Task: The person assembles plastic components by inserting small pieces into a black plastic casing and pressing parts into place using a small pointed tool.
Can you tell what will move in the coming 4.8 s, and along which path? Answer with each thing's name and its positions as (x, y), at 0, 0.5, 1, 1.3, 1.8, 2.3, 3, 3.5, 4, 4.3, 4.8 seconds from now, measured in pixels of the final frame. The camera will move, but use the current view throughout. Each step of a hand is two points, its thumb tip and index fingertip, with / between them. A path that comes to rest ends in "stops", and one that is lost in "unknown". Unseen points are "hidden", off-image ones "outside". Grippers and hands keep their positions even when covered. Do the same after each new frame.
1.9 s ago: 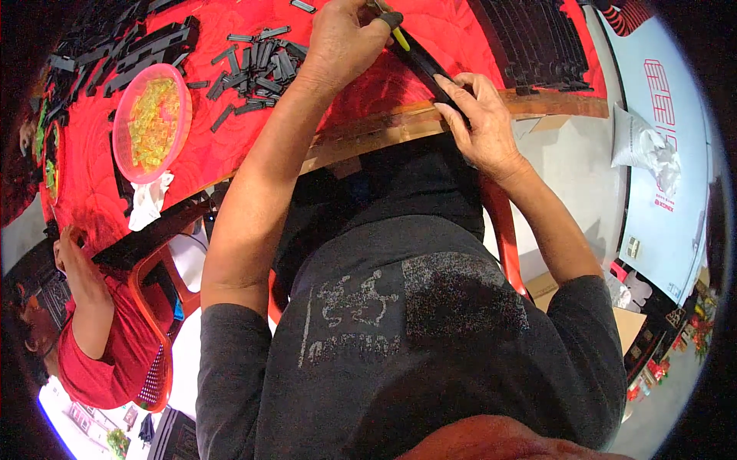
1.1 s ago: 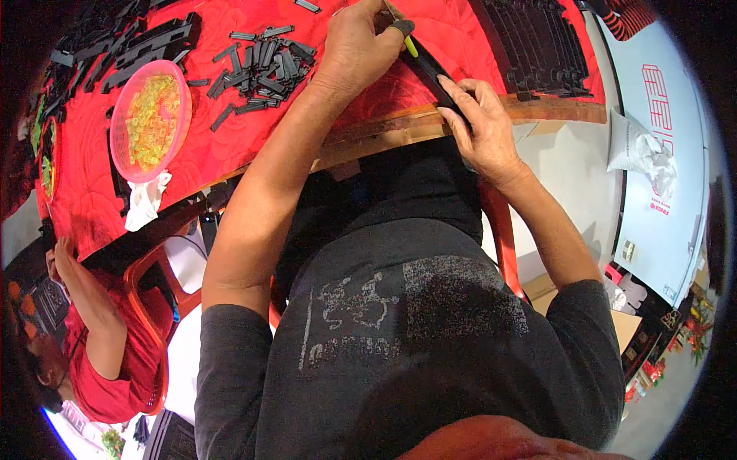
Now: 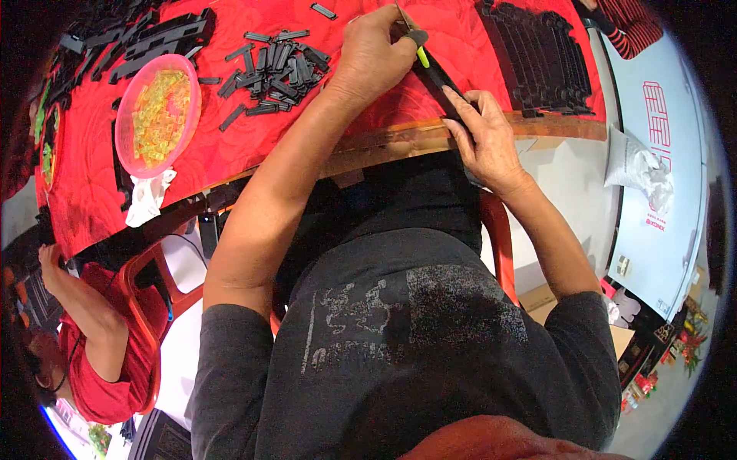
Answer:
left hand: (416, 35)/(407, 31) (407, 30)/(403, 26) (414, 31)/(405, 27) (415, 36)/(410, 30) (416, 30)/(406, 25) (414, 35)/(409, 25) (431, 38)/(424, 30) (415, 32)/(410, 29) (424, 35)/(420, 38) stops

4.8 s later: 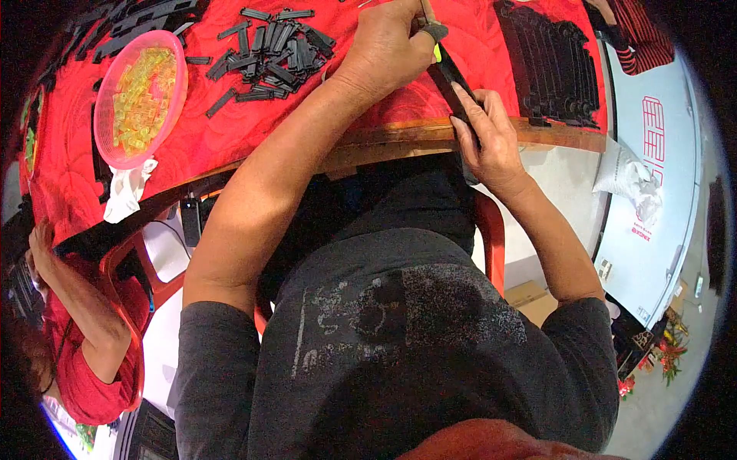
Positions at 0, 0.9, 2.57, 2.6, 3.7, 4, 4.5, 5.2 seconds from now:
yellow-handled pointed tool: (432, 34) (435, 31) (430, 37) (429, 37) (429, 37) (432, 37) (431, 35) (370, 30)
long black plastic casing: (448, 78) (448, 80) (449, 79) (449, 80) (449, 79) (450, 80) (447, 77) (440, 62)
left hand: (434, 28)/(431, 27) (453, 30)/(446, 21) (429, 34)/(432, 28) (426, 34)/(430, 28) (424, 30)/(422, 23) (430, 30)/(438, 16) (440, 29)/(455, 15) (376, 20)/(361, 17)

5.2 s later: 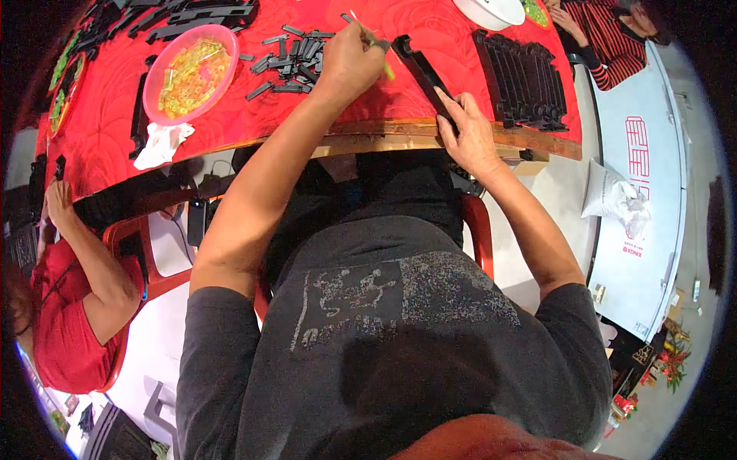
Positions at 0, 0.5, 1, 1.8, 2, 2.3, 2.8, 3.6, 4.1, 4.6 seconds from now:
long black plastic casing: (428, 80) (439, 83) (422, 84) (441, 89) (441, 90) (442, 91) (439, 94) (429, 92) (504, 72) (526, 72)
left hand: (380, 46)/(369, 44) (365, 56)/(353, 41) (425, 96)/(419, 92) (437, 115)/(429, 100) (437, 116)/(427, 102) (432, 116)/(430, 98) (441, 116)/(421, 96) (430, 109)/(410, 93) (440, 129)/(421, 88) (431, 140)/(424, 108)
right hand: (439, 120)/(438, 91) (451, 120)/(454, 103) (443, 132)/(448, 121) (451, 128)/(442, 120) (452, 128)/(443, 121) (453, 129)/(445, 122) (451, 127)/(448, 120) (430, 130)/(427, 125) (509, 98)/(513, 92) (529, 85)/(533, 73)

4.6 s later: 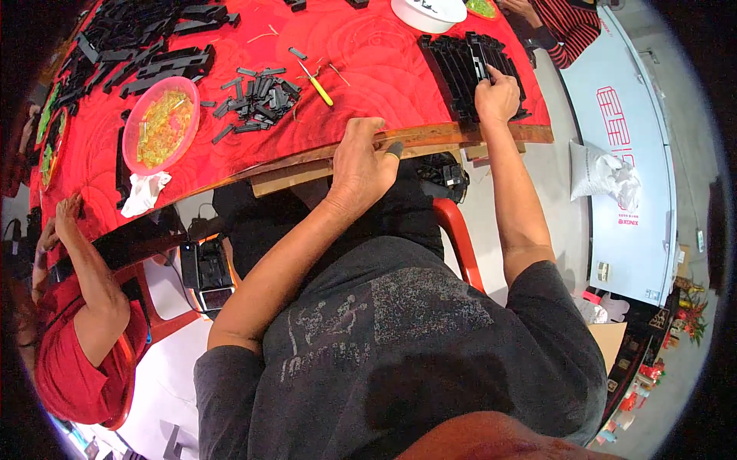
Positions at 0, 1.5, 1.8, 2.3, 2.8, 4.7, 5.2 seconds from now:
long black plastic casing: hidden hidden hidden hidden (287, 10) (369, 79) (369, 79)
long black plastic casing: hidden hidden hidden hidden outside (400, 69) (400, 69)
left hand: (391, 153)/(379, 122) (251, 19)/(229, 6) (234, 17)/(205, 11) (242, 23)/(229, 9) (337, 32)/(324, 21) (363, 133)/(370, 102) (355, 148)/(367, 129)
right hand: (486, 79)/(487, 67) (367, 71)/(364, 66) (357, 76)/(356, 70) (352, 80)/(353, 74) (373, 67)/(372, 59) (429, 82)/(436, 65) (636, 137)/(633, 124)

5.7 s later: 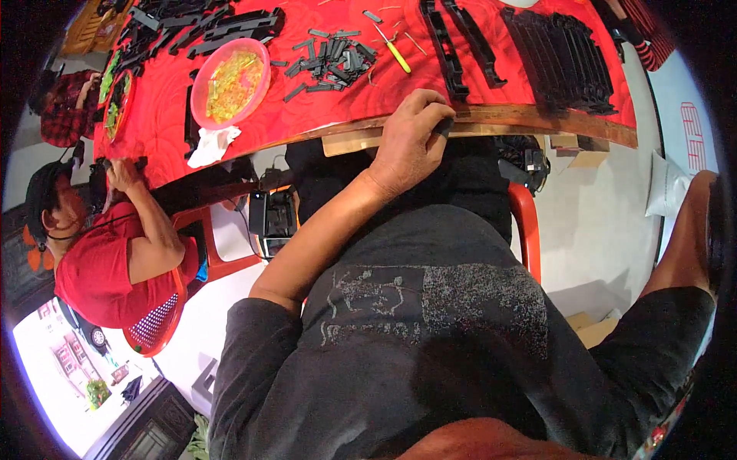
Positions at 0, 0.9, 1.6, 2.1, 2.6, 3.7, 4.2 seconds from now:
long black plastic casing: (443, 49) (443, 49) (443, 49) (434, 42) (424, 42) (430, 51) (432, 55)
left hand: (440, 129)/(450, 113) (428, 155)/(436, 133) (438, 130)/(454, 102) (445, 101)/(453, 73) (439, 103)/(442, 88) (259, 91)/(260, 79) (254, 90)/(249, 88)

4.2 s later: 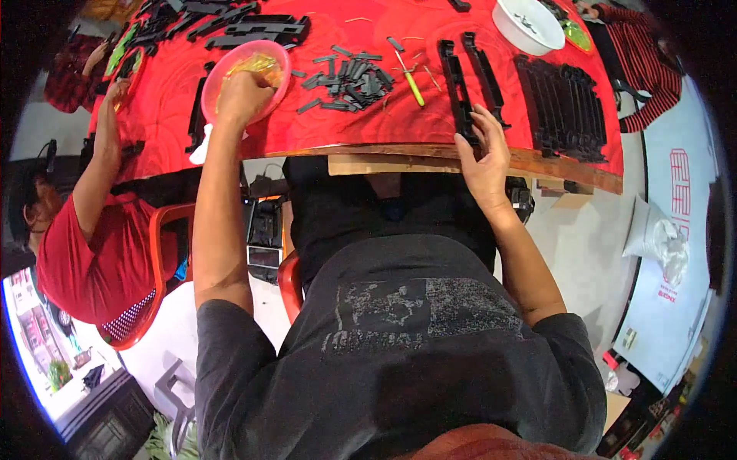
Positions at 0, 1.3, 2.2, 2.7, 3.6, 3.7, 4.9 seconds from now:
long black plastic casing: (458, 92) (456, 92) (452, 87) (455, 103) (459, 115) (460, 115) (476, 115)
small translucent yellow insert: hidden (391, 95) (426, 102) (443, 102) (461, 119) (461, 119) hidden
left hand: (270, 89)/(266, 85) (371, 103)/(379, 92) (405, 100)/(410, 92) (419, 98)/(428, 90) (444, 109)/(457, 97) (446, 109)/(458, 96) (464, 148)/(471, 117)
right hand: (459, 136)/(472, 113) (458, 134)/(471, 111) (452, 120)/(468, 112) (457, 127)/(451, 115) (458, 132)/(455, 122) (459, 131)/(456, 121) (476, 138)/(475, 129)

